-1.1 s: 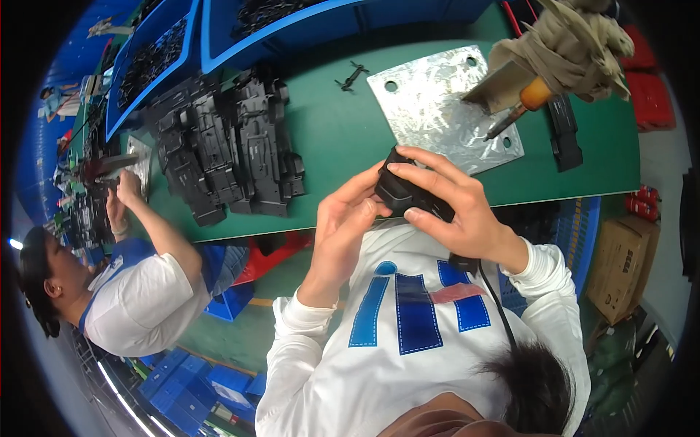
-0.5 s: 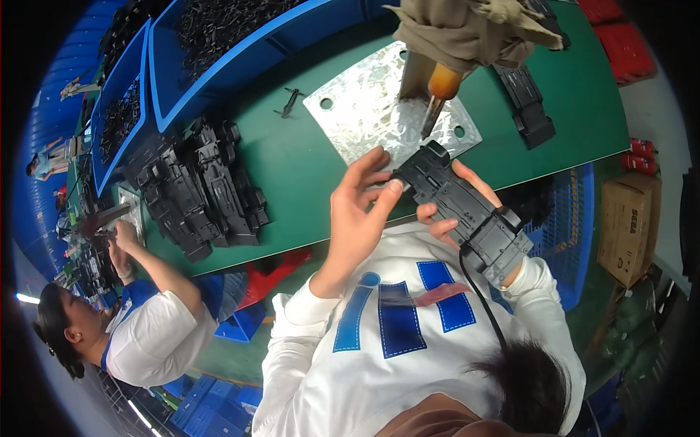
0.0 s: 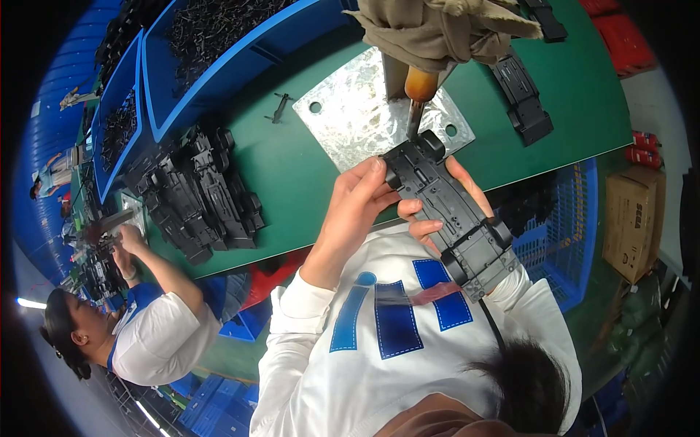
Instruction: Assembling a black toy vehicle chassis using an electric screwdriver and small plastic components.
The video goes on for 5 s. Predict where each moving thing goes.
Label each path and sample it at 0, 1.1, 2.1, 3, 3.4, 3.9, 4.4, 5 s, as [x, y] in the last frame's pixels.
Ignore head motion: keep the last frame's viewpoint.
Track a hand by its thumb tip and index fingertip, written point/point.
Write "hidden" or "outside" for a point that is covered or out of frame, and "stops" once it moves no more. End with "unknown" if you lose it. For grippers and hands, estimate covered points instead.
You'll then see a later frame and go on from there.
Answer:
left hand: [377, 157]/[404, 166] [359, 153]/[389, 166] [360, 153]/[386, 168] [355, 153]/[388, 162] [358, 154]/[391, 163] [359, 154]/[391, 161] [356, 154]/[388, 162] [371, 154]/[398, 160]

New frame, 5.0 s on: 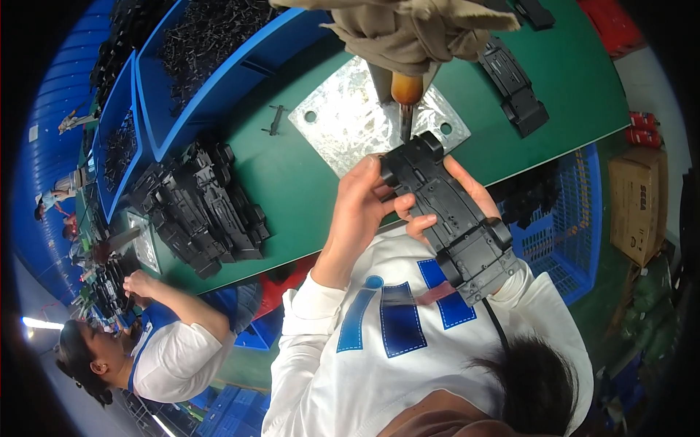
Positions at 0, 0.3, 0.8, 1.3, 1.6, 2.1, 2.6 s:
black toy vehicle chassis: [447, 213] [451, 207] [457, 206] stops
left hand: [368, 159]/[395, 163] [393, 161]/[395, 152] [396, 160]/[399, 151] [392, 156]/[400, 155] stops
right hand: [449, 158]/[407, 159] [462, 154]/[417, 156] stops

